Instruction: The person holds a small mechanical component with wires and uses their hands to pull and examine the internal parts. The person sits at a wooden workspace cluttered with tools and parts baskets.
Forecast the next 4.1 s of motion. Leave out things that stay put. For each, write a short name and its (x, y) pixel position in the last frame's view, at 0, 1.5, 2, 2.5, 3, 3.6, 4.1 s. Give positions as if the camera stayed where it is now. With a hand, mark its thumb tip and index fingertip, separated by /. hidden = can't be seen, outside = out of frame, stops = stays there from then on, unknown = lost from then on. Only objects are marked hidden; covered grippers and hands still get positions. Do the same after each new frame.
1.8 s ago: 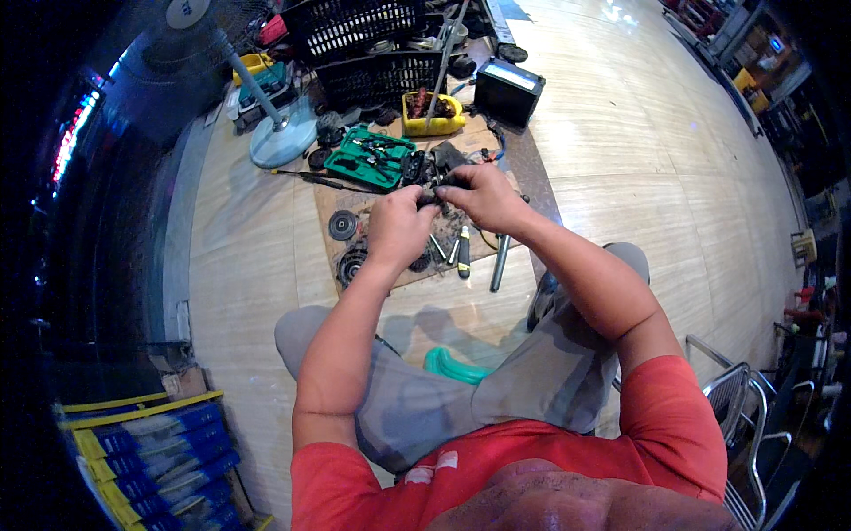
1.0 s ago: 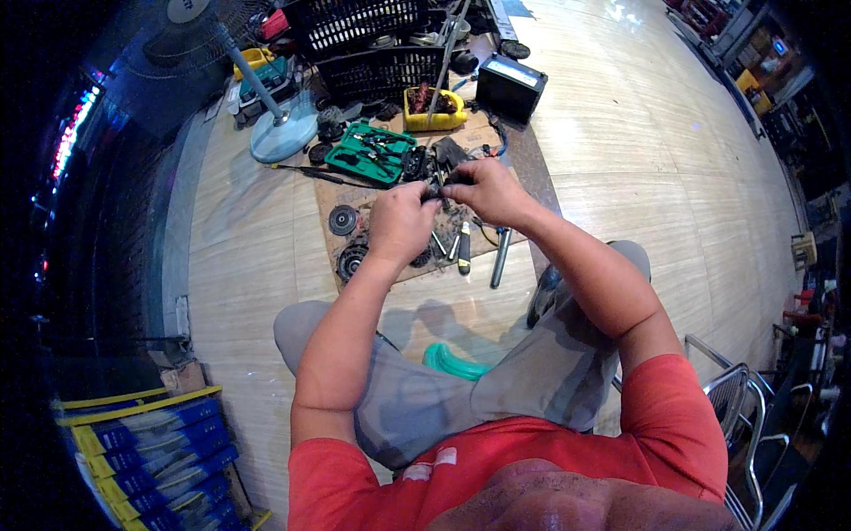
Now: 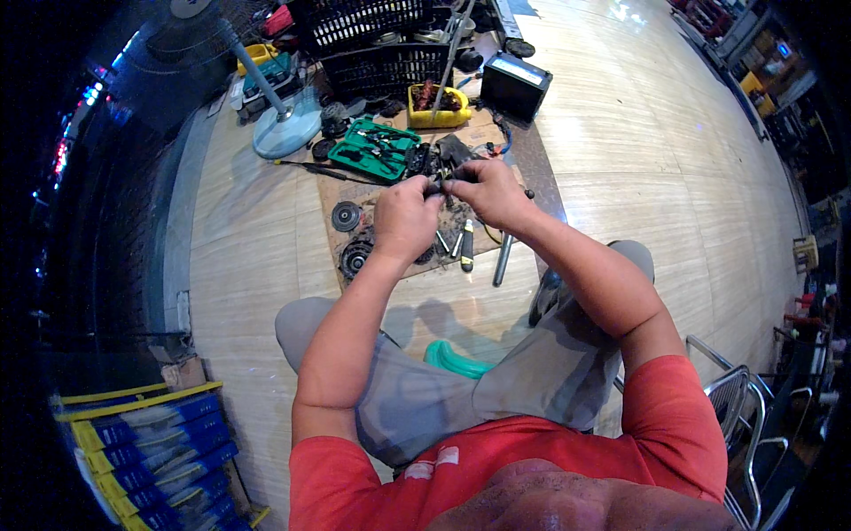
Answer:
right hand: (447, 186)/(453, 184) (461, 196)/(459, 187) stops

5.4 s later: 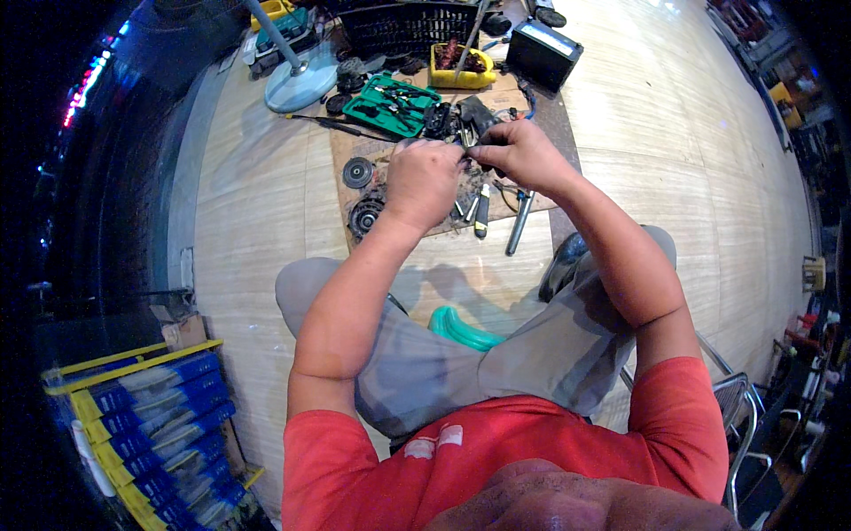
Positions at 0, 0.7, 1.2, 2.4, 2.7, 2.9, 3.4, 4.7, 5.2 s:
small black mechanical component with wires: (479, 149) (491, 151) (479, 152) (481, 150) (474, 155) (474, 158) (498, 135) (492, 142) (483, 155)
left hand: (461, 163)/(454, 167) (464, 160)/(461, 164) (460, 164)/(456, 163) (452, 160)/(444, 157) (460, 167)/(456, 159) (459, 169)/(455, 163) (442, 162)/(430, 130) (452, 161)/(444, 159) (455, 166)/(452, 161)
right hand: (476, 152)/(483, 159) (483, 156)/(491, 159) (477, 157)/(488, 159) (483, 166)/(477, 137) (480, 169)/(482, 156) (479, 169)/(482, 160) (494, 140)/(494, 129) (492, 150)/(492, 139) (484, 165)/(485, 154)

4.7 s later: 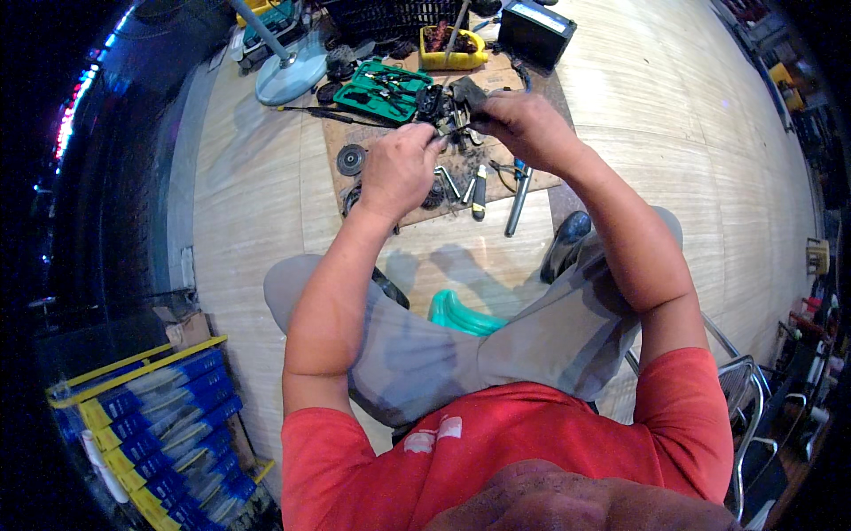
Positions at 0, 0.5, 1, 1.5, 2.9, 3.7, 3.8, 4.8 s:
small black mechanical component with wires: (481, 121) (473, 134) (477, 136) (482, 142) (471, 122) hidden hidden (474, 213)
left hand: (440, 142)/(432, 140) (443, 147)/(440, 142) (447, 155)/(443, 151) (438, 165)/(432, 160) (341, 230)/(337, 191) (323, 243)/(336, 218) (325, 244)/(338, 217) (447, 299)/(442, 292)
right hand: (482, 128)/(481, 118) (474, 144)/(474, 133) (477, 148)/(480, 139) (479, 156)/(473, 141) (446, 125)/(452, 132) (434, 54)/(442, 59) (433, 61)/(441, 66) (465, 201)/(468, 200)

